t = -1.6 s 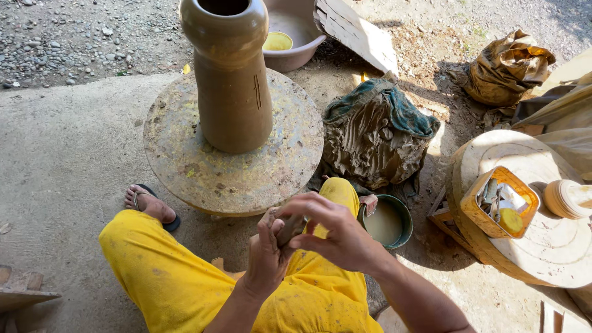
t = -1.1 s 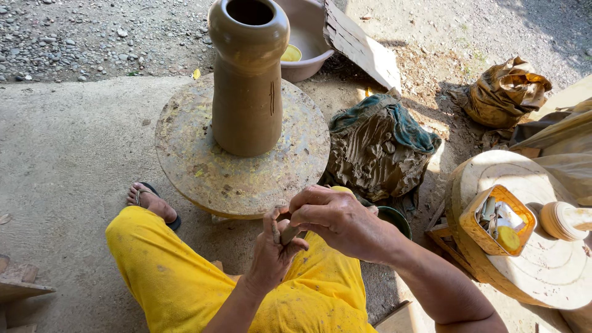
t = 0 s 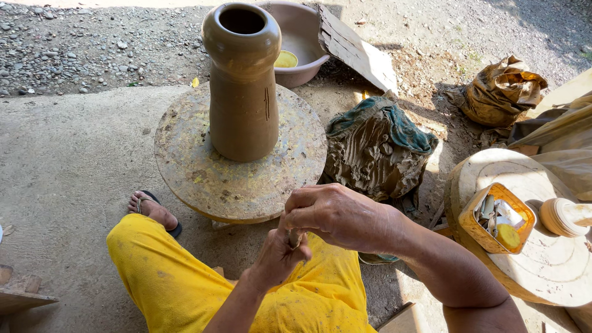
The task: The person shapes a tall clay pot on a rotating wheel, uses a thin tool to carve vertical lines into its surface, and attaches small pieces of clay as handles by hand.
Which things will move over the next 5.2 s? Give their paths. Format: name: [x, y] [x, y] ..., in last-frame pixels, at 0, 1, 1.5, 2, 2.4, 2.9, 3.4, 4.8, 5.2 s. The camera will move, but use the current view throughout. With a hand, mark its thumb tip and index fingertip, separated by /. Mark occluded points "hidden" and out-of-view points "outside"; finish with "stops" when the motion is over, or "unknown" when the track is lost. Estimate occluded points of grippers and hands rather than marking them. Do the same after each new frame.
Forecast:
small clay strip: [295, 238] [275, 221] [288, 205] hidden hidden hidden hidden hidden hidden
left hand: [307, 254]/[299, 209] [271, 213]/[270, 192] [292, 188]/[294, 177] [289, 104]/[295, 95] [282, 101]/[288, 96] [282, 100]/[287, 92] [276, 102]/[279, 95] [271, 94]/[272, 89] [272, 93]/[273, 90]
right hand: [308, 232]/[286, 229] [297, 233]/[291, 221] [288, 217]/[287, 214] [274, 132]/[277, 122] [271, 129]/[273, 125] [269, 126]/[270, 129] [273, 122]/[271, 119] [268, 119]/[273, 117] [271, 117]/[274, 115]

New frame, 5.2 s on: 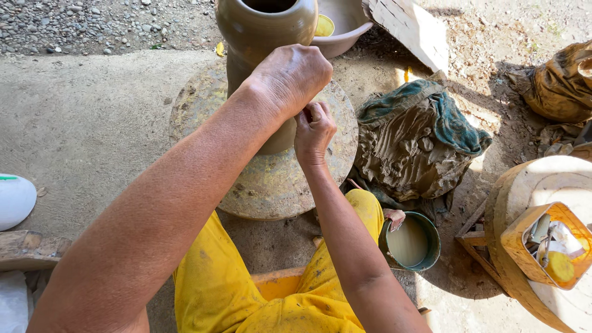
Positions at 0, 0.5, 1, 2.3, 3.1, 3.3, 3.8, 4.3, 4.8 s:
small rolled clay strip: hidden hidden hidden hidden [213, 191] [211, 199] [209, 206] [207, 205] [222, 203]
left hand: [303, 83]/[304, 78] [303, 82]/[305, 78] [301, 80]/[301, 79] [303, 89]/[308, 84] [208, 203]/[204, 184] [206, 211]/[201, 193] [203, 218]/[198, 201] [199, 218]/[192, 201] [214, 213]/[211, 195]
right hand: [299, 107]/[303, 105] [299, 102]/[302, 97] [302, 100]/[303, 95] [302, 84]/[304, 85] [292, 118]/[300, 79] [295, 116]/[300, 73] [292, 136]/[305, 100] [274, 134]/[304, 107] [269, 172]/[259, 161]

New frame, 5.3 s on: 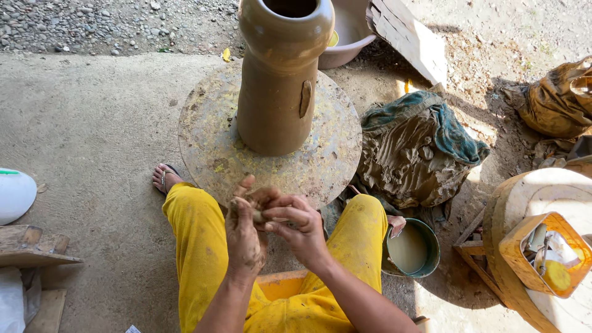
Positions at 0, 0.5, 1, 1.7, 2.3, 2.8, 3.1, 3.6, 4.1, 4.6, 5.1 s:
small rolled clay strip: [258, 216] [255, 220] [264, 216] [287, 223] [306, 248] [300, 247] [306, 245] [307, 221] [306, 244] [307, 242] [316, 243]
left hand: [238, 202]/[247, 181] [231, 203]/[248, 206] [241, 205]/[267, 204] [286, 208]/[289, 215] [310, 245]/[316, 252] [305, 247]/[309, 250] [300, 231]/[313, 240] [298, 225]/[317, 217] [301, 239]/[307, 209] [310, 249]/[307, 231] [313, 264]/[312, 227]
right hand: [267, 228]/[265, 218] [308, 220]/[316, 190] [290, 232]/[289, 209] [394, 181]/[399, 172] [401, 164]/[398, 150] [399, 161]/[399, 155] [397, 162]/[400, 165] [311, 232]/[315, 224] [308, 264]/[309, 242] [317, 256]/[317, 237] [330, 247]/[325, 232]

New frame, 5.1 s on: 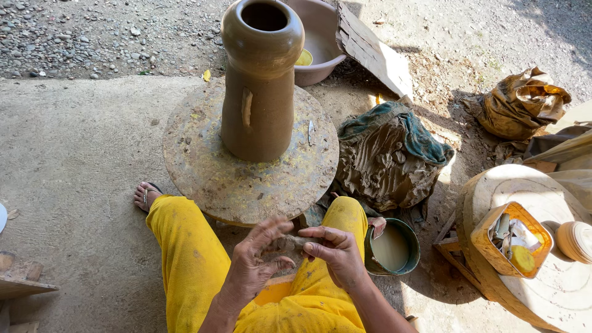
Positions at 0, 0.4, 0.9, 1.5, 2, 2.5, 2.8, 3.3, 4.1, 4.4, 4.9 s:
small rolled clay strip: [294, 241] [290, 241] [287, 247] [291, 247] [292, 236] [341, 204] [352, 202] [342, 184] [325, 156] [321, 139] [298, 103]
left hand: [292, 261]/[290, 225] [287, 251]/[286, 230] [286, 255]/[285, 238] [282, 252]/[285, 235] [281, 234]/[252, 199] [277, 244]/[247, 210] [256, 233]/[228, 205] [291, 250]/[277, 216] [290, 253]/[271, 213] [291, 254]/[272, 211] [272, 254]/[256, 211]
right hand: [308, 246]/[303, 232] [308, 243]/[302, 231] [304, 244]/[296, 241] [297, 256]/[289, 241] [299, 251]/[293, 232] [342, 210]/[339, 193] [352, 208]/[352, 191] [345, 187]/[343, 173] [326, 159]/[328, 145] [320, 143]/[324, 127] [299, 110]/[305, 85]

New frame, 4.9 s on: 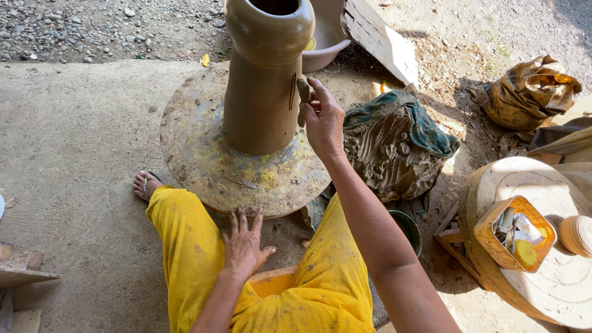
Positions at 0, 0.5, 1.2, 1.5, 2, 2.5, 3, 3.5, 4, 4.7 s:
small rolled clay strip: [303, 97] [293, 95] [289, 95] [290, 97] stops
right hand: [304, 105]/[310, 79] [295, 98]/[304, 73] [295, 79]/[299, 73] [294, 78]/[299, 77] [297, 83]/[301, 77] [297, 89]/[301, 82] [297, 94]/[300, 90] [296, 99]/[300, 93] [297, 104]/[299, 99] [293, 110]/[295, 107]

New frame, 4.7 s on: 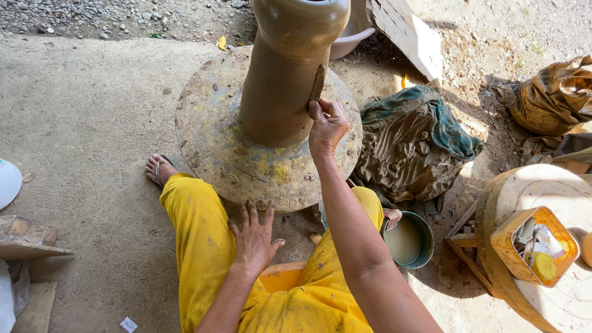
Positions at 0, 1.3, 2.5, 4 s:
left hand: [284, 244]/[270, 201] [279, 231]/[265, 199] [259, 163]/[225, 148] [268, 170]/[241, 157]
right hand: [312, 101]/[314, 98] [471, 140]/[469, 125] [303, 132]/[321, 98] [322, 84]/[336, 48]

